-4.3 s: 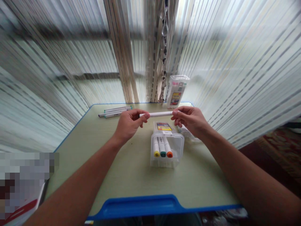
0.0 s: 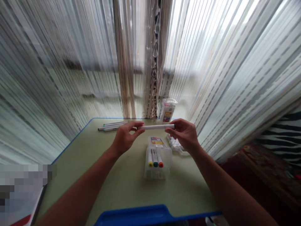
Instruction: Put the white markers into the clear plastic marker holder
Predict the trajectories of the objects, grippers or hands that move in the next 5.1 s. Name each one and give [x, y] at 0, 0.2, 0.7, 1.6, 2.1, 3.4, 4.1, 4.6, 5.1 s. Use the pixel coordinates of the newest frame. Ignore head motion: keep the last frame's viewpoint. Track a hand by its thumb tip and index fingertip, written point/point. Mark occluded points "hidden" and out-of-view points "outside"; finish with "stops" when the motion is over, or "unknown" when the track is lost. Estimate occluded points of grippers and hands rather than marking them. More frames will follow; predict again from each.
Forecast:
white marker with dark navy ends: [158, 127] [158, 131] [150, 139] [152, 141] [169, 132] [200, 187] [166, 164] [165, 158] [165, 159]
left hand: [145, 130]/[144, 124] [147, 134]/[150, 131] [148, 136]/[149, 134] [148, 135]/[147, 134] [150, 136]/[153, 131] [142, 129]/[147, 132] [144, 131]/[149, 135] stops
right hand: [164, 133]/[169, 126] [162, 136]/[164, 128] [153, 148]/[153, 137] [154, 149]/[153, 139] [184, 134]/[186, 129] [225, 222]/[224, 205] [166, 172]/[167, 169] [169, 170]/[166, 164] [177, 169]/[175, 164]

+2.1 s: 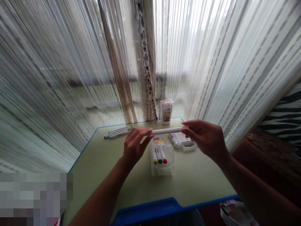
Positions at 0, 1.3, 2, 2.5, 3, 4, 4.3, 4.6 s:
white marker with dark navy ends: [168, 131] [200, 174] [170, 159] [168, 155] stops
white marker with turquoise ends: [120, 135] [120, 135] [120, 135] [120, 135] [120, 135] [124, 135] [126, 139] [144, 132]
left hand: [152, 136]/[153, 132] [144, 131]/[149, 134] [146, 132]/[151, 136] [147, 133]/[151, 136] [148, 133]/[152, 137] [127, 136]/[127, 133] [131, 137]/[130, 136] [147, 133]/[146, 130]
right hand: [180, 130]/[182, 126] [221, 199]/[217, 185] [170, 166]/[170, 164] [173, 165]/[169, 160] [178, 162]/[176, 158] [166, 126]/[167, 131] [165, 127]/[166, 132] [163, 125]/[163, 129]

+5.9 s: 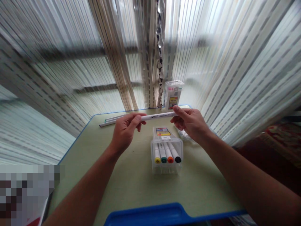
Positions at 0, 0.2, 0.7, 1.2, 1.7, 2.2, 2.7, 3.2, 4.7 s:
left hand: [142, 117]/[147, 116] [145, 119]/[147, 117] [147, 119]/[146, 118] [143, 117]/[145, 116] [151, 122]/[147, 117] [144, 116]/[145, 114] [150, 121]/[147, 120] [142, 114]/[144, 116] [150, 123]/[147, 122]
right hand: [174, 106]/[173, 118] [174, 107]/[173, 118] [167, 118]/[168, 114] [171, 112]/[168, 113] [168, 118]/[167, 113] [175, 108]/[169, 110] [168, 117]/[169, 116] [173, 111]/[169, 112] [167, 119]/[166, 117]

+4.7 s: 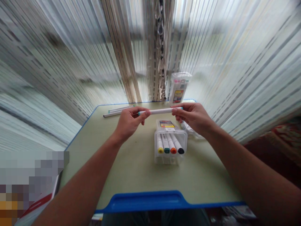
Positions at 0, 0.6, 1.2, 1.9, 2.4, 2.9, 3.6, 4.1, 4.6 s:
left hand: [153, 114]/[150, 113] [144, 106]/[146, 106] [148, 108]/[149, 109] [151, 111]/[149, 112] [144, 106]/[146, 105] [150, 110]/[148, 104] [166, 122]/[163, 107] [165, 119]/[161, 107] [147, 110]/[142, 105]
right hand: [171, 111]/[171, 109] [177, 105]/[173, 105] [174, 107]/[172, 107] [173, 108]/[173, 109] [178, 107]/[173, 104] [172, 111]/[172, 107] [167, 114]/[164, 109] [169, 115]/[165, 110] [173, 111]/[175, 106]

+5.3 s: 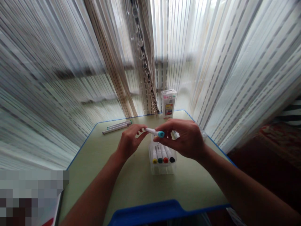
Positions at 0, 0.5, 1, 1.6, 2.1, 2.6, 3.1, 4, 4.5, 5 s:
white marker with turquoise ends: [154, 132] [160, 119] [151, 135] [151, 138] [151, 138] [152, 133] [141, 132] [161, 116] [177, 131] hidden
left hand: [147, 133]/[147, 129] [145, 129]/[144, 126] [146, 132]/[149, 127] [147, 133]/[150, 128] [148, 134]/[146, 135] [151, 135]/[146, 135] [149, 132]/[143, 132] [150, 129]/[154, 124] [153, 135]/[156, 129] [137, 143]/[140, 137]
right hand: [154, 139]/[157, 134] [168, 117]/[171, 115] [148, 145]/[151, 141] [145, 146]/[149, 147] [149, 145]/[144, 138] [150, 141]/[147, 132] [155, 136]/[152, 122] [172, 119]/[162, 99] [200, 147]/[195, 139] unknown

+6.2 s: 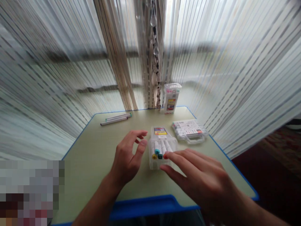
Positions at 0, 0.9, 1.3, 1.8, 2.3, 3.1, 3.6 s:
white marker with dark brown ends: [114, 121] [119, 119] [118, 121] [127, 124] [155, 122] [152, 121] [151, 124]
left hand: [144, 140]/[147, 135] [121, 119]/[120, 115] [119, 124]/[117, 119] [127, 125]/[127, 125] [153, 127]/[154, 121] [142, 123]/[142, 121] [144, 123]/[143, 125]
right hand: [167, 166]/[165, 162] [170, 112]/[169, 117] [169, 116]/[167, 120] [168, 115]/[167, 120] [161, 121]/[160, 120] [163, 120]/[162, 117] [162, 120]/[163, 120]

